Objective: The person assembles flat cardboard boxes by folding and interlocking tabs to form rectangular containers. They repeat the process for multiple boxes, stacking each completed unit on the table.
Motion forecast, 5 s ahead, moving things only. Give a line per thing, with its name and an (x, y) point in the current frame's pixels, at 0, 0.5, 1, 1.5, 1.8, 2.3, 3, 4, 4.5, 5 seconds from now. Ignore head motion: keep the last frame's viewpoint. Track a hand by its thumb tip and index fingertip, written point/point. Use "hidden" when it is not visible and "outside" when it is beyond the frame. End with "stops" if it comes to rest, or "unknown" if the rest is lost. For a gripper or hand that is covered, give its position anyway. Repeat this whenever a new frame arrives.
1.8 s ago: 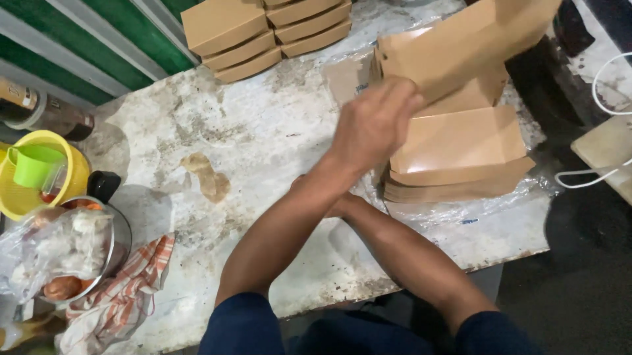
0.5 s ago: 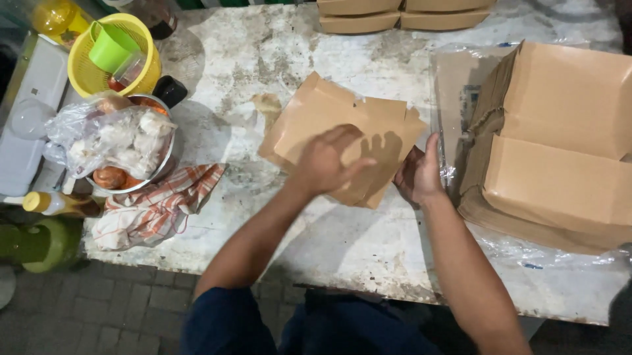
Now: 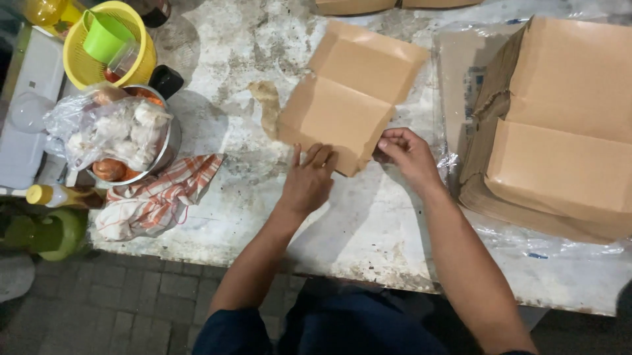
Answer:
brown cardboard food box: (353, 96) (354, 96) (360, 88) (350, 85) (347, 85) (332, 86) (351, 82) (347, 101) (327, 122) (325, 121)
left hand: (328, 180)/(336, 156) (355, 156)/(358, 150) (366, 139)/(369, 132) (370, 152)/(371, 151) (373, 152)/(373, 148) (375, 153)/(375, 138) (372, 156)/(372, 144) (365, 150)/(365, 146) (367, 146)/(365, 149) (365, 150)/(364, 155)
right hand: (381, 142)/(384, 134) (380, 157)/(381, 141) (379, 153)/(379, 154) (384, 141)/(389, 147) (382, 142)/(388, 144) (381, 149)/(386, 138) (379, 155)/(389, 149) (376, 143)/(379, 129) (378, 149)/(372, 140) (378, 144)/(376, 141)

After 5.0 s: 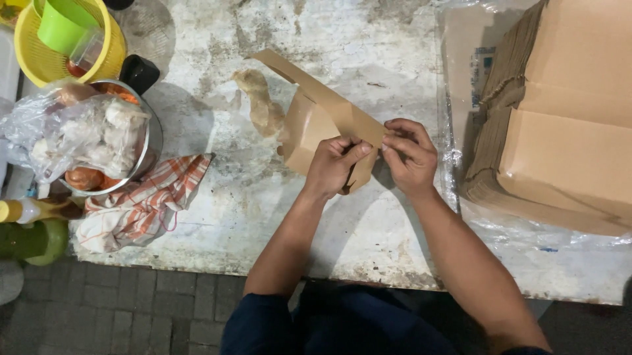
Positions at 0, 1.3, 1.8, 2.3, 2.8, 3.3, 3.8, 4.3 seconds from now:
brown cardboard food box: (324, 118) (325, 115) (320, 122) (328, 109) (329, 105) (324, 107) (327, 115) (404, 97)
left hand: (370, 150)/(369, 155) (372, 146)/(368, 155) (369, 147)/(361, 153) (374, 146)/(371, 139) (373, 143)/(371, 135) (377, 146)/(374, 138) (374, 152)/(382, 134) (287, 109)/(278, 97)
right hand: (383, 142)/(380, 139) (383, 136)/(384, 125) (375, 145)/(382, 127) (378, 139)/(387, 131) (380, 142)/(387, 133) (377, 140)/(383, 141) (379, 142)/(388, 127) (447, 103)/(434, 113)

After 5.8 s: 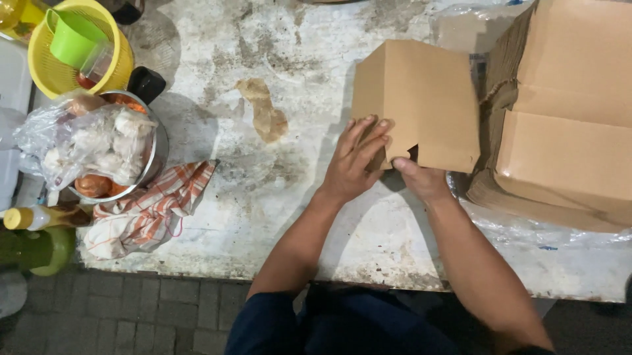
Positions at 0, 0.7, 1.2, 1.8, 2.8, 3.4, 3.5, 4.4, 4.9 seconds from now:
brown cardboard food box: (417, 106) (419, 114) (402, 114) (399, 114) (385, 117) (387, 111) (385, 108) (386, 118) (399, 117)
left hand: (392, 158)/(387, 135) (378, 162)/(391, 155) (373, 168)/(393, 148) (423, 143)/(422, 124) (399, 163)/(396, 153) (408, 163)/(418, 130) (416, 169)/(419, 136) (374, 174)/(370, 183) (363, 173)/(360, 182)
right hand: (390, 158)/(398, 133) (394, 161)/(387, 151) (391, 166)/(384, 151) (417, 147)/(416, 143) (395, 148)/(398, 140) (405, 149)/(402, 128) (407, 154)/(402, 125) (386, 155)/(387, 155) (384, 156)/(383, 152)

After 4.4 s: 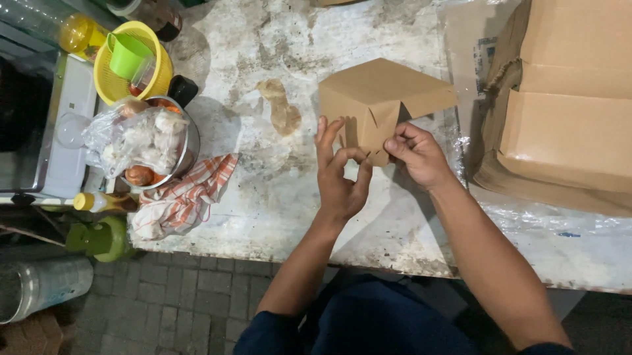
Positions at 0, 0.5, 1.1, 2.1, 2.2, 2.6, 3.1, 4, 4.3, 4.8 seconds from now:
brown cardboard food box: (380, 104) (394, 102) (407, 111) (360, 100) (360, 98) (375, 96) (418, 100) (420, 99) (419, 101) (410, 101)
left hand: (365, 154)/(361, 162) (358, 156)/(354, 163) (360, 145)/(361, 148) (357, 147)/(351, 117) (361, 148)/(357, 120) (360, 150)/(367, 146) (375, 146)/(375, 141) (382, 147)/(380, 140) (380, 146)/(379, 138) (379, 145)/(373, 139)
right hand: (387, 141)/(388, 141) (385, 143)/(385, 139) (379, 146)/(375, 128) (378, 154)/(378, 131) (401, 145)/(394, 118) (398, 137)/(401, 133) (390, 139)/(399, 137) (391, 140)/(402, 145) (387, 141)/(398, 145) (382, 160)/(381, 142)

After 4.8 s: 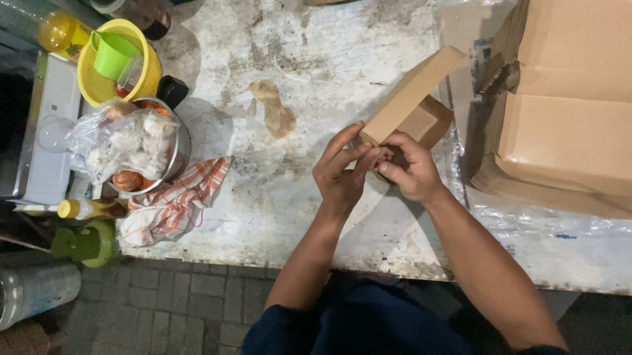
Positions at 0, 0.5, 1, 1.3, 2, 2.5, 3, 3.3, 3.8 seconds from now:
brown cardboard food box: (410, 104) (365, 139) (358, 140) (339, 152) (330, 149) (328, 154) (336, 168) (344, 158) (383, 145)
left hand: (378, 149)/(373, 143) (301, 130)/(297, 116) (387, 155)/(376, 146) (390, 143)/(385, 148) (379, 148)/(378, 146) (380, 148)/(381, 144) (376, 155)/(383, 160) (380, 160)/(382, 142) (348, 169)/(347, 136)
right hand: (380, 163)/(380, 145) (427, 110)/(445, 80) (410, 133)/(429, 121) (392, 139)/(402, 133) (389, 150)/(394, 144) (383, 154)/(388, 143) (386, 154)/(395, 131) (387, 149)/(394, 127) (420, 133)/(414, 128)

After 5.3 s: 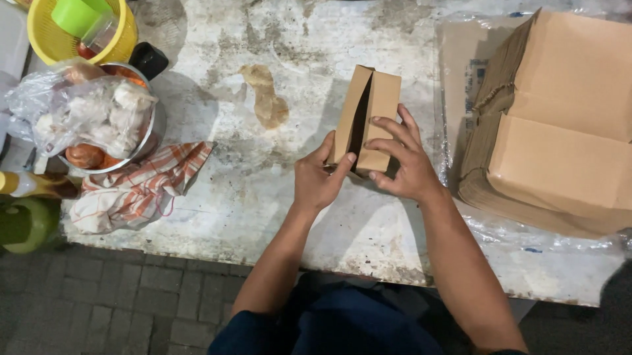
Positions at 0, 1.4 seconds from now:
brown cardboard food box: (367, 120) (354, 51)
left hand: (354, 153)/(335, 130) (333, 105)/(314, 70)
right hand: (364, 173)/(365, 147) (389, 181)/(390, 177)

